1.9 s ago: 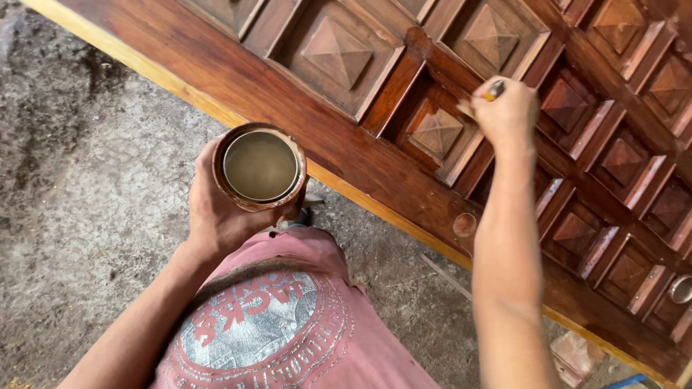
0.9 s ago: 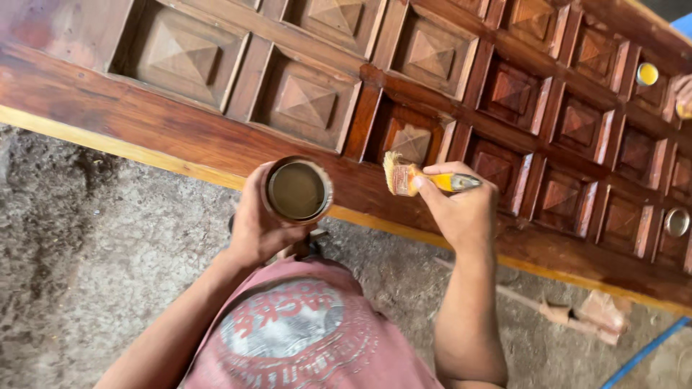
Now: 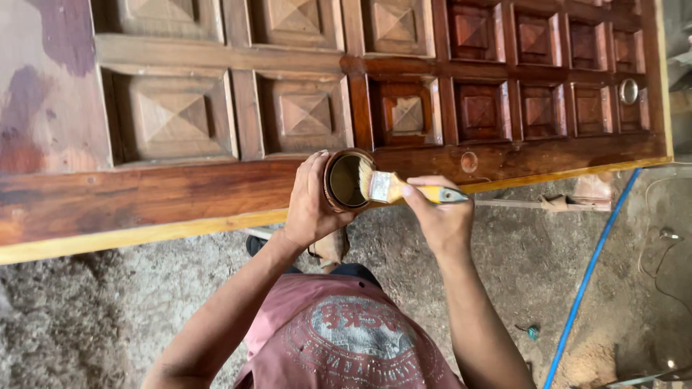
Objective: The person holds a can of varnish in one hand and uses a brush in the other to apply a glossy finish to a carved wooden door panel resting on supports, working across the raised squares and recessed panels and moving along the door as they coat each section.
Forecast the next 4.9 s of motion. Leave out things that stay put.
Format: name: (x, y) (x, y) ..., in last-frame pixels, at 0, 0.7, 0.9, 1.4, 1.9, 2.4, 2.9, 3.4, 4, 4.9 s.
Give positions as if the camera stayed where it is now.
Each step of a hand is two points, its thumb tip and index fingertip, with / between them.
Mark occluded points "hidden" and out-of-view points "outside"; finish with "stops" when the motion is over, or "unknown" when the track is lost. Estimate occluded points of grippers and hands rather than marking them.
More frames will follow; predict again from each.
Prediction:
open varnish can: (346, 180) (308, 113) (313, 121) (312, 120) (313, 119) (313, 119) (315, 118) stops
yellow-handled paintbrush: (407, 191) (415, 106) (420, 104) (410, 130) (435, 137) (426, 95) (432, 67) (424, 62) (440, 71) (420, 76)
left hand: (356, 208)/(325, 154) (331, 137)/(276, 98) (336, 141)/(282, 103) (333, 140)/(281, 104) (332, 138)/(282, 105) stops
right hand: (407, 191)/(412, 183) (414, 108)/(416, 104) (416, 109)/(414, 105) (417, 128)/(418, 125) (425, 144)/(423, 142) (424, 93)/(425, 93) (429, 72)/(425, 70) (421, 64)/(414, 68) (441, 69)/(443, 67) (419, 87)/(416, 84)

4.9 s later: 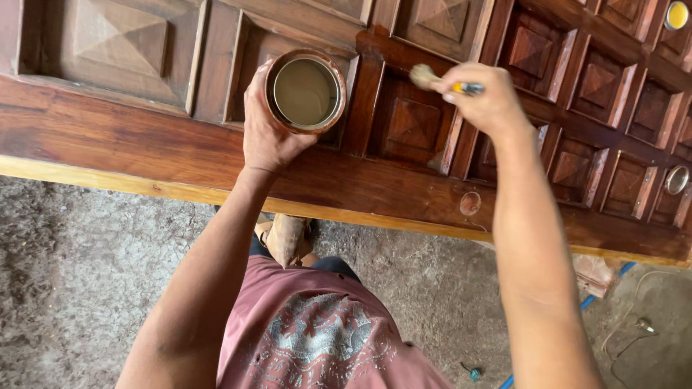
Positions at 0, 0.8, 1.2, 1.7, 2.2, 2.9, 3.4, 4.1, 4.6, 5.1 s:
yellow-handled paintbrush: (447, 84) (437, 153) (437, 147) (405, 136) (446, 177) (452, 105) (472, 131) (488, 74) outside outside
left hand: (322, 122)/(264, 64) (321, 126)/(267, 66) (323, 124)/(266, 63) (321, 125)/(265, 64) (321, 125)/(262, 65) (321, 125)/(268, 65) (324, 127)/(266, 65) (323, 127)/(265, 65) (324, 132)/(269, 67) (332, 132)/(274, 69)
right hand: (442, 98)/(439, 94) (440, 148)/(436, 148) (438, 151)/(436, 148) (399, 145)/(400, 140) (440, 172)/(440, 173) (447, 102)/(450, 103) (472, 133)/(472, 127) (484, 71)/(481, 68) outside outside

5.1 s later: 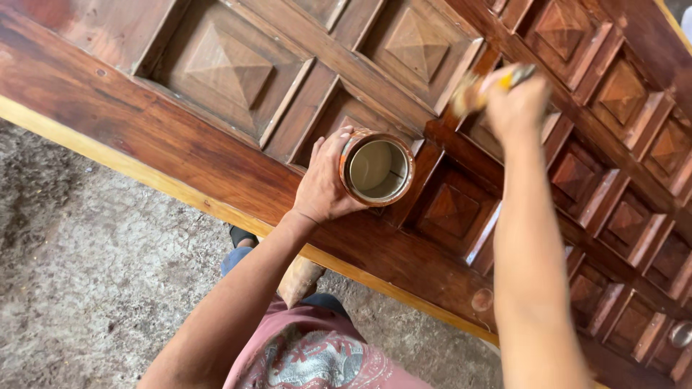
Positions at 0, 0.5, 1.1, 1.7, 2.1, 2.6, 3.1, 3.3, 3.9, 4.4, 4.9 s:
open varnish can: (375, 169) (376, 165) (387, 164) (393, 166) (384, 159) (362, 153) (366, 158) stops
yellow-handled paintbrush: (490, 86) (414, 228) (402, 176) (457, 208) (463, 223) (535, 82) (526, 73) (496, 95) (501, 124) (524, 147) (529, 145)
left hand: (377, 201)/(347, 135) (372, 197)/(347, 130) (384, 196)/(359, 129) (383, 195)/(361, 131) (378, 195)/(352, 128) (372, 187)/(339, 129) (373, 189)/(345, 131) stops
right hand: (490, 78)/(486, 75) (408, 222)/(410, 220) (389, 176)/(397, 166) (459, 205)/(469, 201) (476, 224)/(478, 217) (526, 84)/(528, 77) (520, 70)/(519, 70) (508, 80)/(507, 80) (499, 117)/(501, 116) (526, 142)/(528, 149) (524, 146)/(525, 142)

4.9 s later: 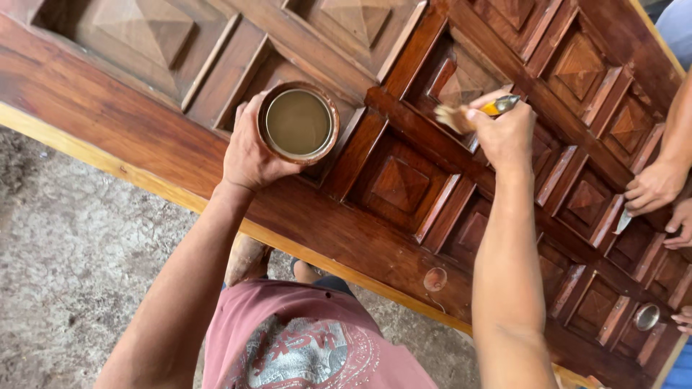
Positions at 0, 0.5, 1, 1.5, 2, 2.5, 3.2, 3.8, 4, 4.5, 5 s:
yellow-handled paintbrush: (477, 112) (468, 33) (520, 82) (499, 52) (493, 50) (503, 120) (482, 101) (506, 61) (513, 88) (511, 101) (505, 85)
right hand: (472, 114)/(473, 110) (464, 33)/(456, 31) (507, 73)/(505, 69) (494, 50)/(492, 54) (483, 45)/(487, 47) (497, 111)/(499, 112) (490, 115)/(489, 116) (497, 70)/(494, 63) (505, 87)/(505, 81) (512, 98)/(515, 96) (492, 84)/(490, 84)

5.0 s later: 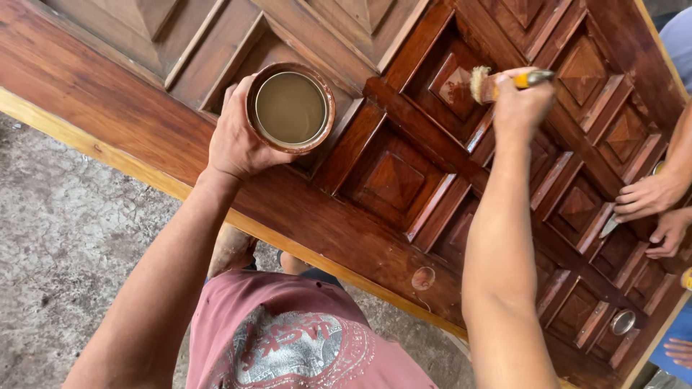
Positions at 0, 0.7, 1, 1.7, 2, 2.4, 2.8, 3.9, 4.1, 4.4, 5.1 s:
open varnish can: (290, 109) (292, 109) (295, 110) (301, 112) (297, 111) (293, 112) (289, 113) (299, 102) (297, 97) (285, 97) (31, 94)
yellow-handled paintbrush: (508, 83) (454, 91) (439, 79) outside (369, 22) (479, 37) (504, 104) outside outside (413, 333) (88, 228)
left hand: (304, 144)/(265, 75) (304, 149)/(266, 75) (303, 147)/(268, 74) (302, 152)/(268, 76) (303, 150)/(264, 76) (302, 149)/(267, 75) (302, 154)/(267, 78) (304, 144)/(272, 60) (308, 148)/(282, 59) (293, 140)/(267, 50) (54, 150)/outside
right hand: (495, 81)/(493, 82) (478, 73)/(474, 73) (443, 72)/(445, 70) outside/(412, 14) (383, 34)/(390, 48) (493, 31)/(492, 30) (501, 109)/(504, 105) outside outside (409, 330)/(413, 328) (74, 219)/(92, 205)

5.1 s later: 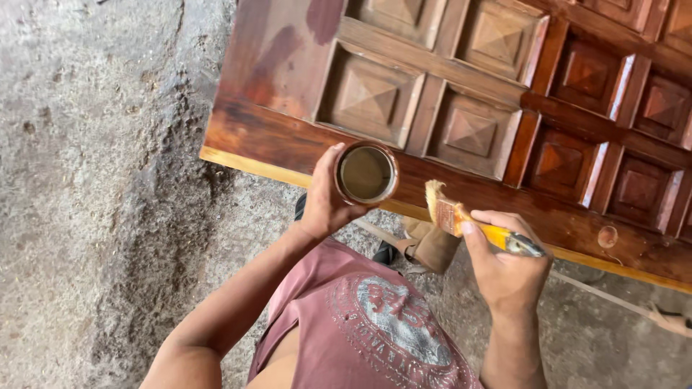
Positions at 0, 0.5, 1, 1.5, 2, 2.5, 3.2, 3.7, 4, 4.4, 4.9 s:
open varnish can: (365, 174) (345, 167) (348, 163) (302, 151) (294, 190) (281, 183) (269, 152) (264, 166) (259, 165) (284, 159) (324, 163)
yellow-handled paintbrush: (481, 226) (345, 168) (419, 196) (470, 86) (446, 85) (422, 50) (452, 54) (387, 20) (439, 45) (513, 81) (450, 73)
left hand: (372, 205)/(338, 146) (346, 198)/(325, 135) (341, 199)/(324, 130) (327, 185)/(272, 125) (330, 206)/(264, 177) (316, 200)/(248, 173) (304, 175)/(237, 136) (301, 188)/(230, 152) (297, 187)/(224, 152) (321, 186)/(254, 144) (353, 196)/(296, 143)
right hand: (468, 224)/(478, 214) (334, 168)/(338, 154) (420, 193)/(425, 188) (463, 78)/(468, 76) (443, 83)/(442, 85) (412, 48)/(413, 51) (448, 46)/(447, 61) (381, 26)/(382, 28) (437, 51)/(437, 49) (510, 76)/(511, 74) (439, 74)/(444, 82)

